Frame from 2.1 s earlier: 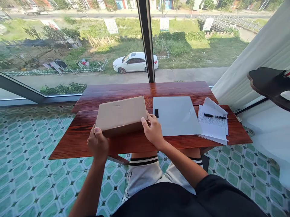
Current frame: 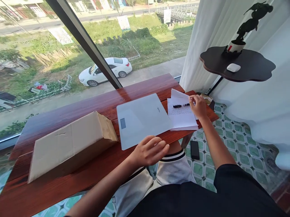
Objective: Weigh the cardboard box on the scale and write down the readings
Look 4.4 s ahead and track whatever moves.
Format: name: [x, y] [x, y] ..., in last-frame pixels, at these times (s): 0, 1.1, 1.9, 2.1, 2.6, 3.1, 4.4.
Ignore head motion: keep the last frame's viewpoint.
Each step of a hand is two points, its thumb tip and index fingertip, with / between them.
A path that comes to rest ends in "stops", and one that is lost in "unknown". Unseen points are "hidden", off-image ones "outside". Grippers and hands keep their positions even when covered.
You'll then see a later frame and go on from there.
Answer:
black pen: [183, 105] [186, 109] [192, 104] [196, 102] [211, 108] stops
left hand: [165, 148]/[168, 147] [196, 131]/[196, 128] stops
right hand: [190, 99]/[189, 100] [193, 100]/[191, 103] [200, 103]/[199, 98] [201, 102]/[203, 100] [200, 105]/[198, 108] [194, 107]/[199, 112] [195, 107]/[199, 113]

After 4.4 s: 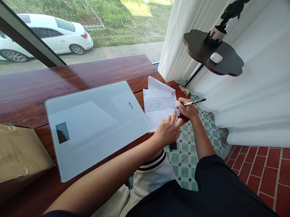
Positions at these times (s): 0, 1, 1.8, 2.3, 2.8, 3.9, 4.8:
black pen: [193, 102] [193, 102] [188, 104] [166, 101] [163, 101] stops
left hand: [179, 127]/[177, 123] [178, 128]/[177, 122] [178, 127]/[178, 122] [178, 129]/[177, 126] [178, 129]/[176, 127] [124, 163]/[111, 169] outside
right hand: [176, 102]/[180, 108] [176, 102]/[180, 108] [177, 97]/[179, 96] [174, 99]/[172, 92] [173, 100]/[170, 93] [177, 98]/[176, 102] [183, 100]/[181, 106]

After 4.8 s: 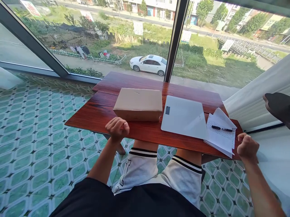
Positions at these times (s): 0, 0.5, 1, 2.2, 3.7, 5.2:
cardboard box: [139, 104] [139, 104] [138, 104] [165, 101] [197, 108] [197, 108]
left hand: [126, 122]/[125, 126] [120, 113]/[101, 99] [128, 115]/[115, 102] [153, 111]/[141, 95] [161, 117]/[159, 103] [144, 127]/[149, 121]
right hand: [245, 137]/[239, 141] [163, 116]/[168, 103] [155, 116]/[156, 105] [181, 118]/[186, 107] [232, 155]/[226, 151] [198, 176]/[203, 179]

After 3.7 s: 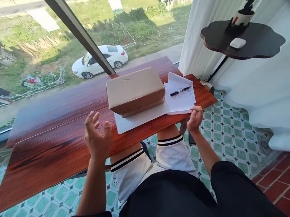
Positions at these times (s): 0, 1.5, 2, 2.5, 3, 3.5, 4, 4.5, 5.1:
black smartphone: [192, 139] [195, 138] [181, 128] [157, 111] [104, 72] [108, 76] [90, 83] [83, 91] [91, 93]
left hand: [108, 123]/[92, 111] [103, 143]/[105, 133] [105, 142]/[106, 132] [105, 141]/[102, 130] [87, 96]/[84, 89] [108, 101]/[111, 92] unknown
right hand: [194, 112]/[189, 110] [191, 136]/[197, 135] unknown

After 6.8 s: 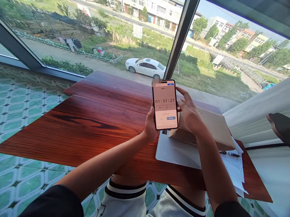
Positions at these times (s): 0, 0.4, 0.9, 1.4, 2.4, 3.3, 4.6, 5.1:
left hand: [153, 104]/[164, 98] [153, 103]/[165, 98] [152, 102]/[169, 102] [152, 102]/[170, 100] [151, 101]/[170, 98] [151, 100]/[170, 99] [152, 102]/[173, 103] [152, 103]/[169, 100]
right hand: [178, 99]/[174, 88] [178, 99]/[174, 87] [175, 101]/[174, 87] [170, 109]/[172, 87] [169, 112]/[172, 85] [164, 117]/[173, 86] [176, 100]/[178, 81] [174, 102]/[173, 83]

